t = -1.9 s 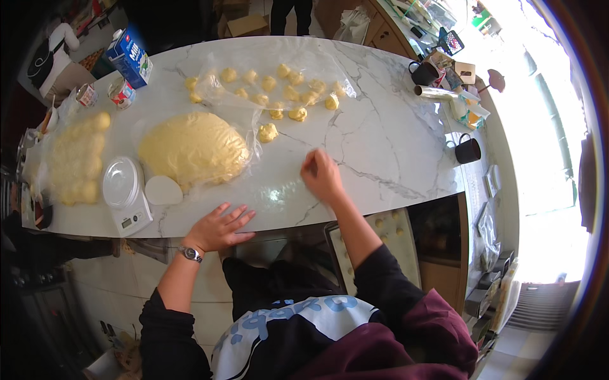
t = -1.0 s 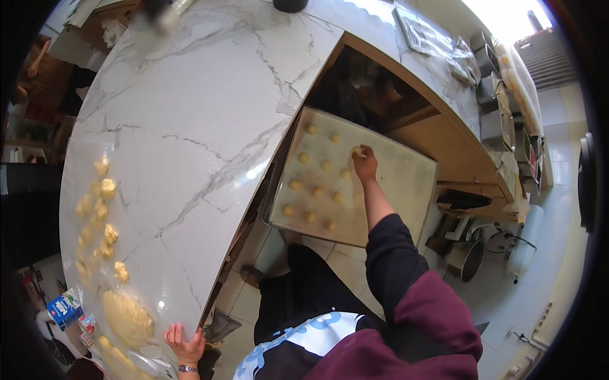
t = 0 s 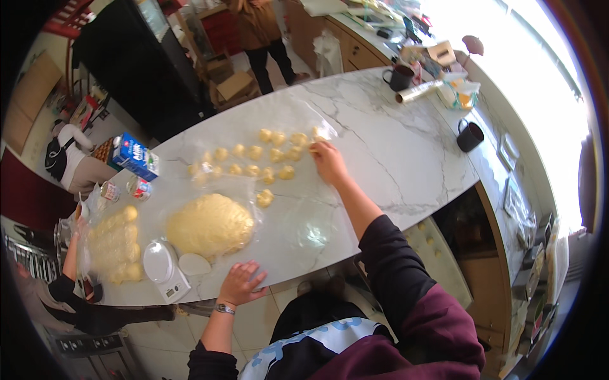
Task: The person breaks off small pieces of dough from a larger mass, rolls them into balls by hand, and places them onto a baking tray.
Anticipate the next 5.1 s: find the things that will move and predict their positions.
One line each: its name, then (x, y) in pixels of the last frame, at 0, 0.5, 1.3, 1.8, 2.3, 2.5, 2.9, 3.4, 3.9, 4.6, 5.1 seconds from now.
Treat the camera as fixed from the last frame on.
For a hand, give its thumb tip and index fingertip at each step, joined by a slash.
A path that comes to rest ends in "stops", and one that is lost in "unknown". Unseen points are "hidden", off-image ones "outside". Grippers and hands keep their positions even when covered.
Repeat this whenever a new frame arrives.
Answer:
small yellow dough ball: (315, 149) (297, 214) (309, 205) (296, 230) (329, 231) (303, 224) (330, 234) (389, 305) (390, 304) hidden hidden
small yellow dough ball: (265, 199) (265, 199) (265, 199) (265, 199) (265, 199) (265, 199) (265, 199) (265, 199) (265, 199) (264, 202) (324, 220)
left hand: (264, 287)/(265, 273) (276, 288)/(271, 272) (276, 290)/(273, 271) (272, 292)/(267, 276) (268, 292)/(264, 274) (266, 290)/(261, 274) (255, 285)/(251, 269) (237, 280)/(237, 266) (244, 283)/(239, 267) (269, 285)/(258, 270) (272, 286)/(260, 268)
right hand: (314, 155)/(312, 147) (289, 217)/(295, 210) (304, 205)/(307, 202) (293, 231)/(295, 226) (323, 232)/(326, 227) (304, 223)/(305, 215) (325, 240)/(330, 213) (385, 308)/(392, 300) (394, 305)/(401, 297) (271, 202)/(267, 192) (319, 202)/(327, 192)

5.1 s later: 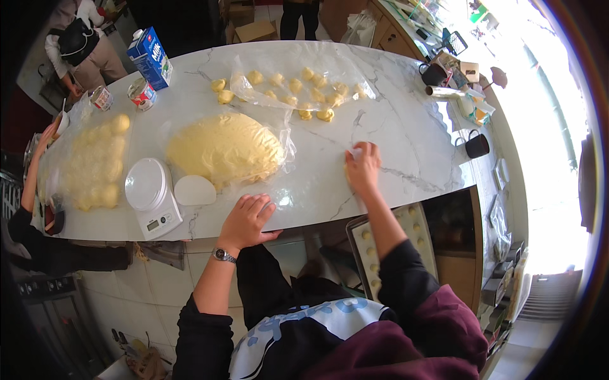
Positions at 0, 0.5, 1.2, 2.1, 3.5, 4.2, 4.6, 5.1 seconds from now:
small yellow dough ball: (351, 171) (331, 165) (352, 148) (351, 177) hidden hidden hidden hidden
small yellow dough ball: (325, 114) (325, 114) (325, 114) (325, 114) (325, 114) (343, 155) (336, 151) (313, 181)
left hand: (278, 230)/(271, 207) (240, 213)/(225, 204) (240, 210)/(215, 190) (249, 237)/(254, 205) (246, 231)/(244, 201) (260, 233)/(258, 204) (262, 231)/(258, 203) (255, 235)/(250, 206)
right hand: (346, 154)/(357, 146) (327, 162)/(331, 162) (346, 144)/(350, 141) (343, 181)/(349, 167) (367, 186)/(371, 176) (330, 150)/(339, 143) (326, 153)/(326, 147) (306, 182)/(309, 179)

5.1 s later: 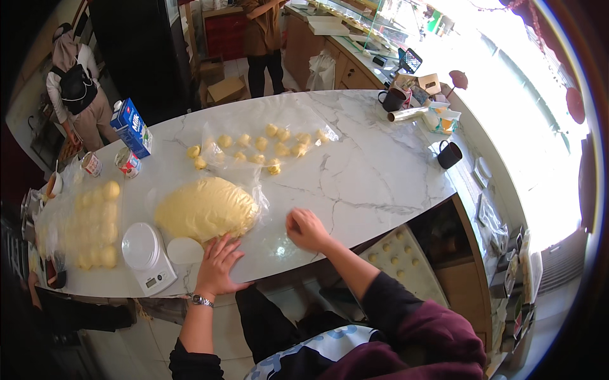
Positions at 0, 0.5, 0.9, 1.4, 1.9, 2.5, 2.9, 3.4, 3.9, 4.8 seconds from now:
small yellow dough ball: (297, 226) (328, 225) (334, 222) (317, 215) (332, 203) (331, 233) (324, 217) (307, 223) (342, 281) (413, 279)
left hand: (250, 282)/(242, 256) (249, 282)/(240, 255) (252, 281)/(244, 256) (251, 281)/(244, 255) (252, 281)/(246, 255) (249, 281)/(242, 254) (250, 280)/(244, 253) (249, 282)/(240, 256) (233, 277)/(226, 251) (223, 280)/(216, 252)
right hand: (291, 228)/(293, 225) (319, 226)/(323, 223) (323, 224)/(326, 221) (318, 221)/(323, 199) (322, 204)/(323, 198) (312, 243)/(314, 212) (324, 203)/(322, 193) (303, 223)/(301, 211) (350, 279)/(340, 271) (422, 271)/(427, 267)

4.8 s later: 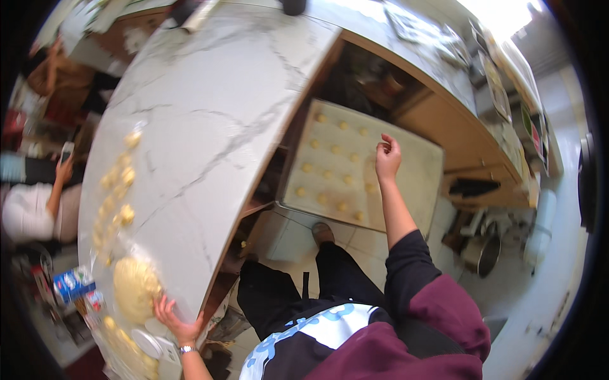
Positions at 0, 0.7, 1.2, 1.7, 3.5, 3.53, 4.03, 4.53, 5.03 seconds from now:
small yellow dough ball: (128, 176) (128, 166) (170, 216) (191, 235) (189, 212) (191, 213) (175, 196) (208, 221) (384, 167)
left hand: (200, 312)/(173, 302) (214, 304)/(188, 295) (213, 300)/(186, 290) (212, 303)/(184, 293) (209, 302)/(181, 292) (209, 302)/(181, 292) (212, 302)/(183, 291) (205, 303)/(177, 293) (193, 311)/(162, 298)
right hand: (378, 144)/(382, 135) (139, 166)/(131, 152) (172, 217)/(170, 210) (193, 233)/(190, 229) (200, 213)/(179, 187) (196, 209)/(177, 183) (181, 200)/(177, 195) (219, 231)/(197, 203) (379, 166)/(387, 159)

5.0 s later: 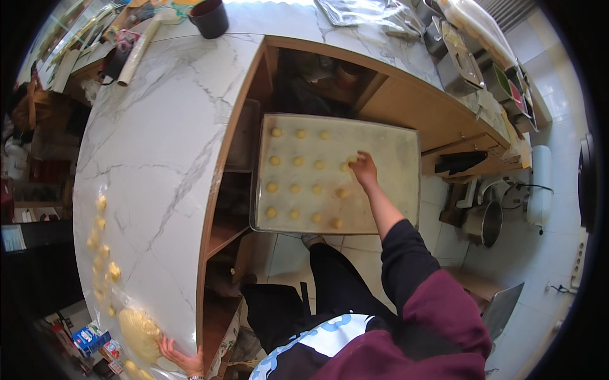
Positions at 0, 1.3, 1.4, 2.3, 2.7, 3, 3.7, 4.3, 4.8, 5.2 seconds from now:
small yellow dough ball: (354, 163) (148, 293) (172, 279) (147, 250) (148, 251) (160, 271) (349, 143) (346, 133) stops
left hand: (199, 345)/(168, 339) (210, 337)/(182, 336) (208, 336)/(180, 335) (208, 334)/(182, 332) (208, 335)/(182, 334) (208, 337)/(182, 336) (200, 347)/(171, 343) (200, 346)/(173, 344) (202, 342)/(178, 343) (201, 347)/(176, 347)
right hand: (348, 164)/(356, 153) (159, 290)/(126, 268) (176, 286)/(147, 270) (157, 248)/(152, 245) (158, 248)/(153, 245) (178, 264)/(147, 242) (346, 147)/(351, 137) (365, 183)/(363, 179) (278, 215)/(276, 210) (362, 166)/(365, 163)

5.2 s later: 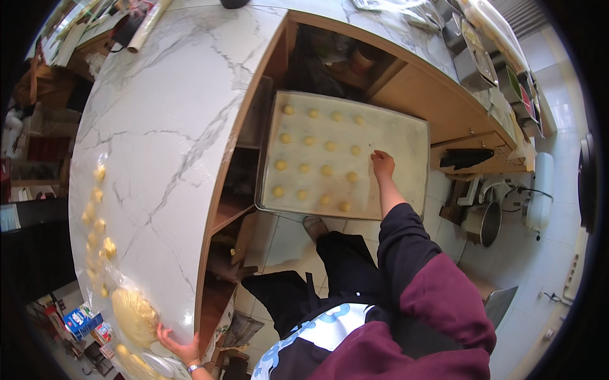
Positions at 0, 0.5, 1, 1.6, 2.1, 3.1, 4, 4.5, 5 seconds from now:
small yellow dough ball: (108, 248) (108, 248) (108, 248) (108, 248) (108, 248) (150, 209) (164, 252) (158, 241) (177, 241)
left hand: (196, 331)/(170, 330) (191, 333)/(164, 332) (193, 333)/(164, 331) (198, 324)/(171, 324) (208, 320)/(180, 322) (208, 321)/(180, 317) (208, 323)/(179, 321) stops
right hand: (371, 154)/(374, 151) (368, 147)/(370, 146) (370, 147)/(371, 146) (304, 244)/(300, 241) (155, 249)/(140, 233) (154, 211)/(149, 209) (164, 241)/(161, 240) (172, 239)/(149, 230) (177, 238)/(169, 234)

